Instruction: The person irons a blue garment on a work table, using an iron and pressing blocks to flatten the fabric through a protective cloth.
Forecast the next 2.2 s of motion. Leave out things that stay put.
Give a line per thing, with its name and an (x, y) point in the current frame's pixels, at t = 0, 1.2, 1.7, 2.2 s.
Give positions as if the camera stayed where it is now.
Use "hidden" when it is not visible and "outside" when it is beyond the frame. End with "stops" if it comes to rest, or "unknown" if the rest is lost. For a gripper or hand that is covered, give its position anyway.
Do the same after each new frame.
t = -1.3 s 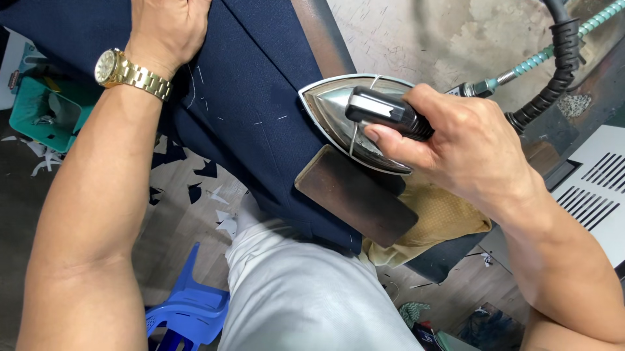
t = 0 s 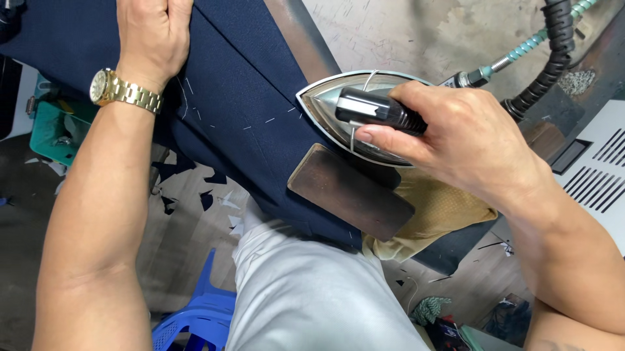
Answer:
steam iron with black handle: (376, 117) (471, 76) stops
dark rectangular pressing block: hidden hidden outside (294, 67)

